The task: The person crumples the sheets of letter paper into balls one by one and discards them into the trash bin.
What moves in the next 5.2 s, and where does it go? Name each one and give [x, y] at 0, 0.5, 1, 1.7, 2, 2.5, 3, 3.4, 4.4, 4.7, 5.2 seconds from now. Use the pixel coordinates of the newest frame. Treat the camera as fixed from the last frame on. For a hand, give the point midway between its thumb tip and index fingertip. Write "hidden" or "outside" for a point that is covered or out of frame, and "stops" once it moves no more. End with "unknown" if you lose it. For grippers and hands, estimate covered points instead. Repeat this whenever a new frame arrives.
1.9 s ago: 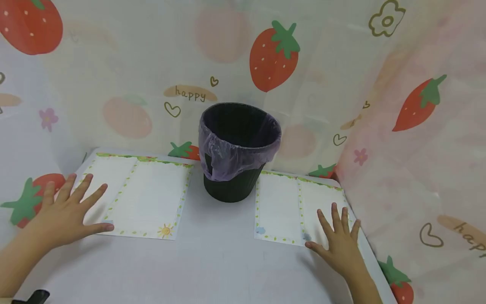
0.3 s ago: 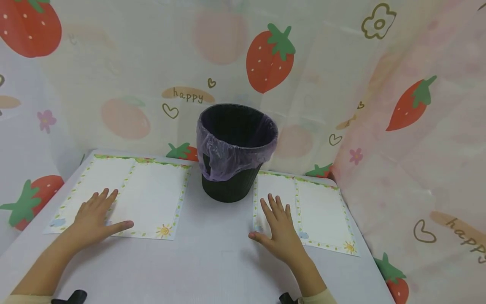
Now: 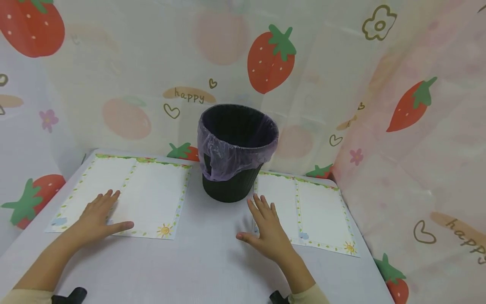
white letter paper with decorated border: [150, 198] [150, 198] [151, 201] [151, 216] [150, 216] [150, 216] [149, 213] [147, 211] [147, 208] [147, 207] [156, 199]
left hand: [131, 204] [132, 209] [133, 214] [126, 227] [125, 228] [126, 227] [126, 228] [125, 228] [123, 224] [121, 214] [125, 205]
right hand: [240, 213] [218, 212] [204, 208] [186, 199] [182, 194] [181, 196] [178, 197] [180, 190] [174, 199] [175, 198] [188, 200]

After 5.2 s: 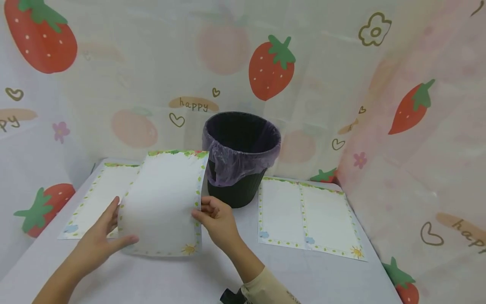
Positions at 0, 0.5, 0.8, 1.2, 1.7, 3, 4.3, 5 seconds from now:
white letter paper with decorated border: [163, 203] [196, 194] [217, 201] [225, 201] [223, 204] [229, 220] [224, 239] [222, 233]
left hand: [133, 210] [166, 203] [192, 205] [210, 201] [211, 201] [225, 214] [224, 211] [213, 208]
right hand: [193, 204] [225, 201] [236, 201] [240, 198] [230, 202] [224, 219] [225, 223] [222, 217]

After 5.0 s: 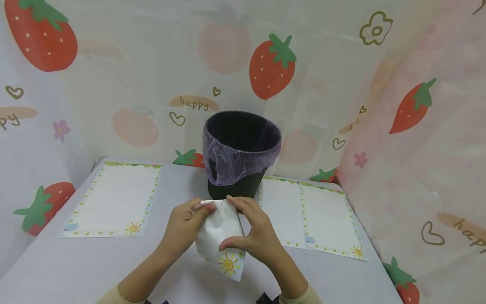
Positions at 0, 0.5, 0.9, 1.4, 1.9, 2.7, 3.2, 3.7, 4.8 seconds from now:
white letter paper with decorated border: [222, 232] [221, 234] [218, 233] [214, 241] [228, 224] [219, 231] [227, 236] [223, 242] [219, 235]
left hand: [213, 207] [224, 218] [225, 228] [221, 225] [228, 215] [220, 217] [227, 215] [230, 221] [223, 211]
right hand: [223, 216] [225, 221] [227, 224] [224, 227] [237, 210] [229, 211] [234, 215] [229, 219] [226, 221]

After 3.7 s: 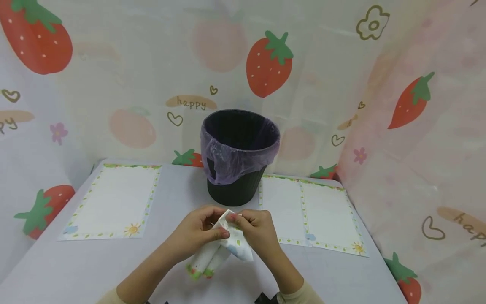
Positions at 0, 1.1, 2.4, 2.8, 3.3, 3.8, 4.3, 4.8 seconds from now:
white letter paper with decorated border: [222, 241] [219, 235] [216, 238] [217, 235] [228, 236] [230, 230] [216, 230] [214, 221]
left hand: [229, 220] [222, 211] [223, 216] [224, 207] [222, 208] [226, 216] [221, 212] [213, 207]
right hand: [228, 218] [225, 220] [228, 223] [224, 214] [238, 209] [241, 204] [222, 213] [214, 219]

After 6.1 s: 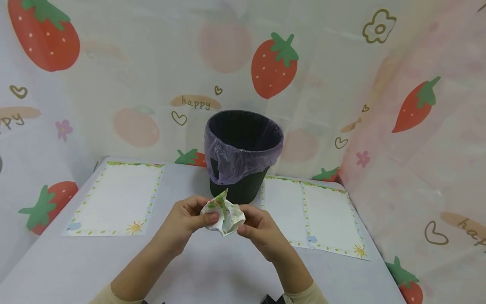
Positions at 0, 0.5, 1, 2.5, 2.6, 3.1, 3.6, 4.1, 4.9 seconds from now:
white letter paper with decorated border: [224, 215] [230, 212] [233, 209] [225, 208] [223, 209] [216, 206] [222, 215] [227, 213] [230, 216]
left hand: [218, 209] [227, 204] [229, 207] [222, 201] [221, 201] [216, 198] [222, 205] [230, 209] [232, 213]
right hand: [230, 215] [233, 213] [235, 206] [227, 208] [226, 209] [219, 213] [219, 222] [226, 215] [225, 218]

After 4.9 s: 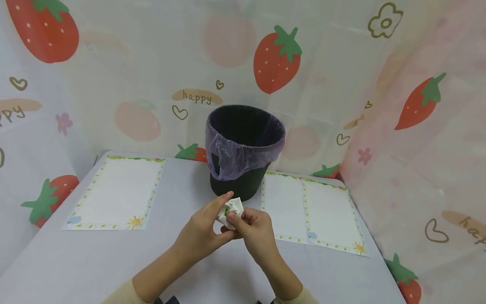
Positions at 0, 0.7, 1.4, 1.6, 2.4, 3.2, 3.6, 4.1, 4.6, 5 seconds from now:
white letter paper with decorated border: [230, 212] [229, 220] [231, 214] [231, 215] [231, 218] [232, 211] [234, 215] [234, 210] [240, 202] [240, 202]
left hand: [232, 209] [232, 212] [237, 210] [237, 212] [234, 215] [232, 209] [233, 213] [231, 206] [213, 167] [212, 143]
right hand: [225, 214] [232, 218] [226, 215] [226, 213] [234, 210] [230, 205] [231, 210] [234, 204] [241, 198] [241, 197]

